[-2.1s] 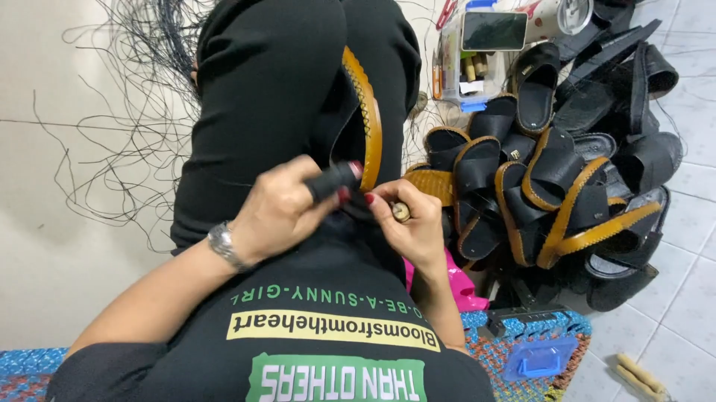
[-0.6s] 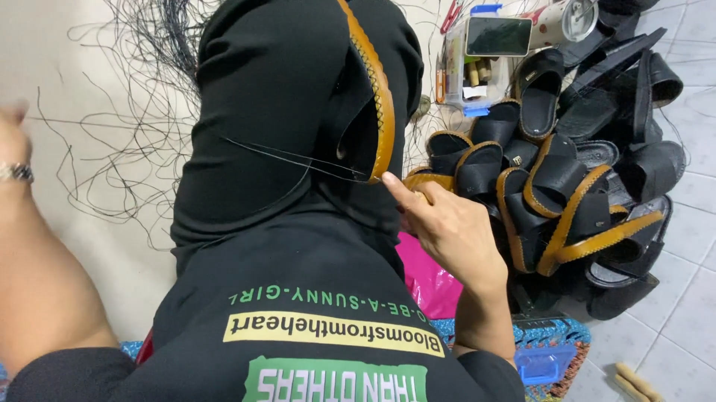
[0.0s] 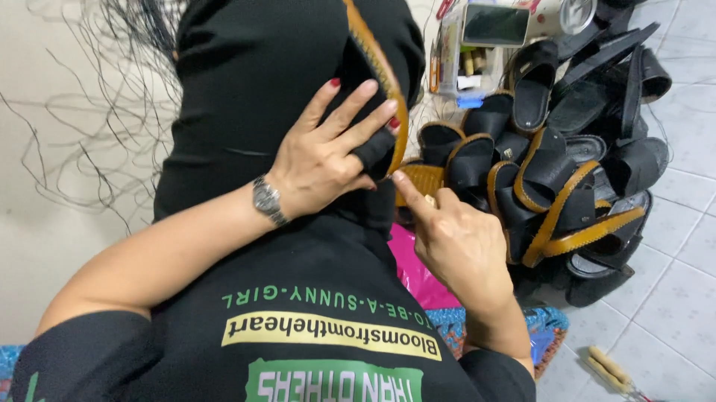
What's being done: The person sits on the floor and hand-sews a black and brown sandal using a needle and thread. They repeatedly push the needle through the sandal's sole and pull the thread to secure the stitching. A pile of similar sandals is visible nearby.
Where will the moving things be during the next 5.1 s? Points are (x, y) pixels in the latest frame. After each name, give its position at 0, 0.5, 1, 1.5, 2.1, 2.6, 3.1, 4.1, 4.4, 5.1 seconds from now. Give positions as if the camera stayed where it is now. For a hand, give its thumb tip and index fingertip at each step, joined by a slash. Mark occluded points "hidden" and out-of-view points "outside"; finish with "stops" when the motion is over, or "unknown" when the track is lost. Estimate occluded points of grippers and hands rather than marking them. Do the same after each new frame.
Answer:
wooden-handled sewing awl: (426, 201) (417, 194) (400, 187) (394, 197) (432, 234) (434, 218) (607, 243) (404, 228) (418, 216) (412, 201)
black sewing thread: (252, 153) (252, 153) (275, 160) (300, 168) (382, 198) (383, 210) (288, 130) (363, 199) (242, 133) (238, 154)
left hand: (367, 186)/(378, 137) (370, 182)/(362, 153) (376, 180)/(344, 155) (360, 209)/(372, 205) (359, 189)/(372, 147) (365, 191)/(364, 179) (90, 41)/(16, 18) (354, 183)/(316, 184) (81, 79)/(69, 63) (364, 189)/(360, 151)
right hand: (427, 215)/(397, 172) (421, 200)/(397, 168) (399, 192)/(382, 166) (396, 202)/(390, 187) (405, 234)/(406, 212) (407, 217)/(407, 218) (599, 218)/(619, 231) (366, 222)/(364, 211) (408, 231)/(391, 206) (404, 213)/(387, 175)

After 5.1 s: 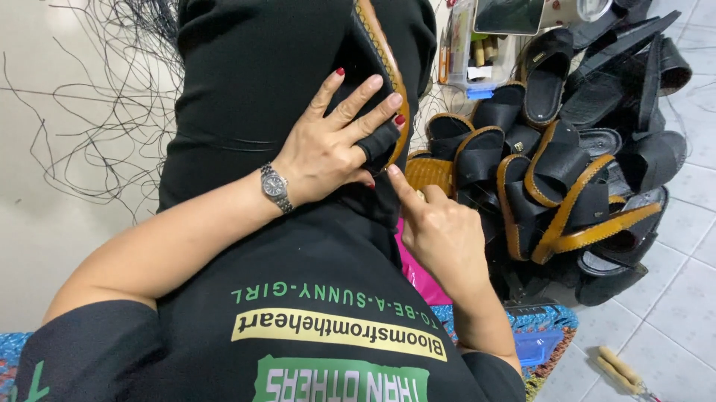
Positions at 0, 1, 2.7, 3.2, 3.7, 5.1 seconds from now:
wooden-handled sewing awl: (417, 195) (400, 190) (424, 229) (414, 208) (405, 194) (414, 191)
black sewing thread: (241, 145) (362, 172) (353, 192) (354, 200) (364, 177) (238, 129)
left hand: (368, 182)/(365, 143) (352, 203)/(328, 197) (297, 164)/(307, 147) (342, 216)/(317, 208) (361, 158)/(322, 168) (358, 182)/(358, 139)
right hand: (410, 207)/(392, 168) (396, 202)/(397, 184) (431, 203)/(431, 197) (388, 199)/(400, 168) (376, 175)/(376, 181) (413, 206)/(388, 166)

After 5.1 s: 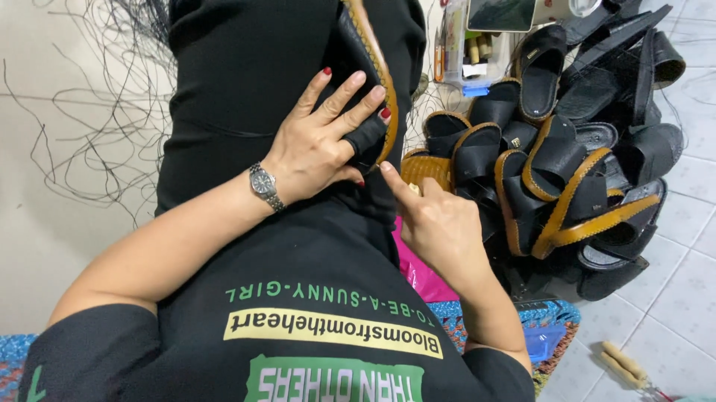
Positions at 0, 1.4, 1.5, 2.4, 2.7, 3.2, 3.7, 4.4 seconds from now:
wooden-handled sewing awl: (412, 190) (464, 246) (430, 223) (483, 236) (540, 206) (403, 202) (432, 259) (409, 194)
black sewing thread: (235, 133) (386, 193) (382, 200) (294, 148) (335, 169) (362, 185) (304, 153) (232, 170)
left hand: (356, 183)/(354, 140) (358, 188)/(370, 159) (361, 188)/(369, 148) (224, 115)/(206, 101) (285, 156)/(278, 132) (360, 163)/(318, 174) (254, 107)/(236, 131) (351, 186)/(357, 138)
right hand: (412, 206)/(386, 166) (443, 246)/(430, 210) (399, 225)/(398, 210) (507, 208)/(515, 214) (528, 194)/(528, 182) (374, 185)/(375, 190) (408, 262)/(379, 251) (405, 211)/(383, 167)

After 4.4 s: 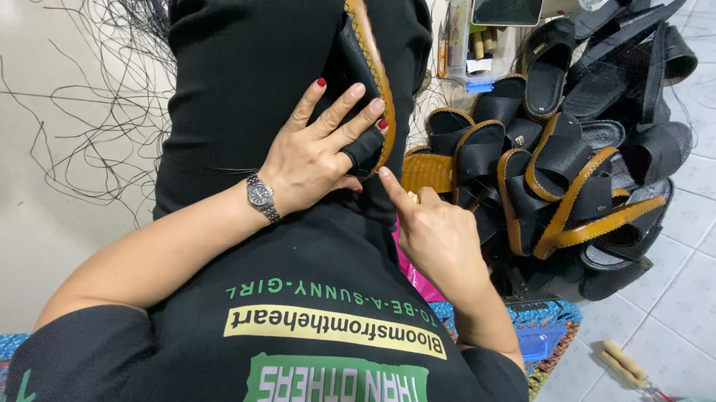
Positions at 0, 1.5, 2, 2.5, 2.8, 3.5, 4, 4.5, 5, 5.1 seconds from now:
black sandal with tan sole: (365, 83) (366, 91) (362, 97) (362, 98) (362, 98) (362, 98) (362, 98) (362, 98) (364, 98) (364, 92)
wooden-handled sewing awl: (411, 198) (423, 230) (430, 208) (528, 248) (472, 212) (393, 195) (409, 203) (404, 209) (403, 205) (403, 203)
black sewing thread: (229, 171) (376, 202) (378, 207) (296, 144) (342, 183) (356, 177) (361, 184) (271, 166) (231, 156) (231, 156)
left hand: (351, 188)/(358, 140) (355, 190)/(361, 153) (341, 185)/(339, 181) (229, 116)/(188, 142) (310, 186)/(295, 159) (350, 159)/(312, 168) (352, 171)/(312, 175) (62, 94)/(15, 60) (351, 191)/(341, 157) (350, 192)/(346, 150)
right hand: (406, 215)/(384, 170) (387, 229)/(386, 223) (401, 211)/(401, 210) (557, 225)/(561, 218) (478, 194)/(473, 169) (365, 183)/(364, 187) (374, 193)/(374, 194) (402, 214)/(377, 188) (399, 215)/(379, 176) (397, 213)/(378, 176)

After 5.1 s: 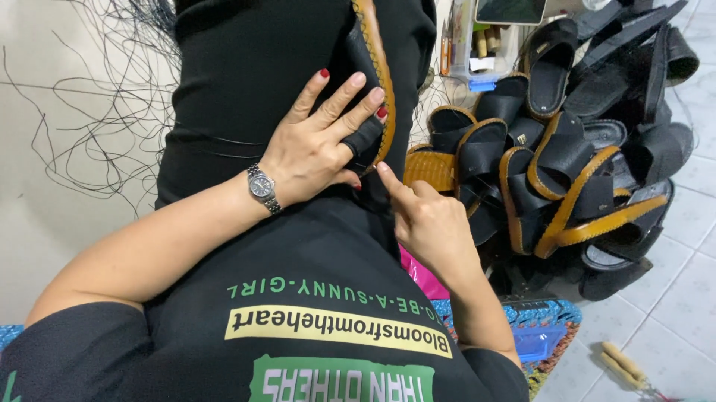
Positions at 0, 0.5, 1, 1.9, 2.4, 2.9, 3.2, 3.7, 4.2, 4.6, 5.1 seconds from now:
black sandal with tan sole: (367, 80) (364, 87) (371, 92) (376, 96) (363, 95) (363, 95) (363, 95) (363, 95) (362, 100) (364, 95) (361, 86)
wooden-handled sewing awl: (406, 193) (388, 190) (388, 191) (444, 198) (457, 237) (404, 209) (396, 202) (423, 262) (409, 201) (403, 197) (379, 201)
black sewing thread: (233, 143) (295, 160) (350, 176) (391, 194) (326, 167) (364, 208) (358, 187) (304, 159) (238, 134) (238, 134) (331, 182)
left hand: (352, 184)/(348, 140) (349, 188)/(354, 130) (349, 185)/(354, 171) (376, 178)/(372, 170) (282, 148)/(250, 169) (341, 223)/(310, 221) (356, 168)/(320, 177) (238, 113)/(220, 125) (340, 208)/(364, 124) (350, 192)/(341, 148) (322, 206)/(308, 186)
right hand: (400, 204)/(380, 165) (380, 193)/(374, 167) (388, 198)/(382, 184) (419, 198)/(419, 198) (490, 197)/(499, 195) (373, 197)/(376, 187) (367, 185)/(368, 193) (406, 259)/(377, 249) (408, 212)/(378, 180) (403, 204)/(378, 171) (372, 202)/(364, 182)

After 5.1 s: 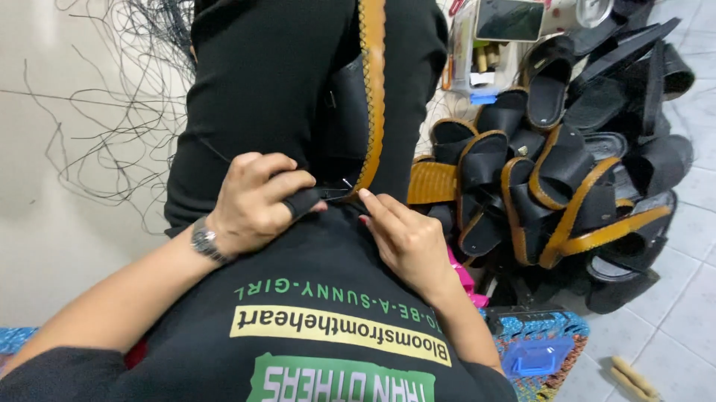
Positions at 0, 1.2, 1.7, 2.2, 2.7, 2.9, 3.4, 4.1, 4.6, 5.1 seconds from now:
wooden-handled sewing awl: (376, 212) (414, 232) (378, 235) (587, 260) (405, 216) (399, 210) (415, 258) (403, 211) (379, 207) (376, 198)
black sewing thread: (330, 193) (369, 211) (339, 204) (278, 162) (359, 199) (354, 196) (301, 176) hidden hidden (344, 189)
left hand: (320, 217)/(307, 197) (355, 199)/(358, 183) (331, 192)/(324, 204) unknown
right hand: (369, 213)/(362, 193) (380, 238)/(384, 237) (354, 223)/(347, 216) (576, 230)/(587, 217) (372, 200)/(372, 204) (365, 195)/(367, 198) (406, 260)/(369, 242) (402, 228)/(379, 185) (369, 210)/(363, 188) (378, 208)/(369, 193)

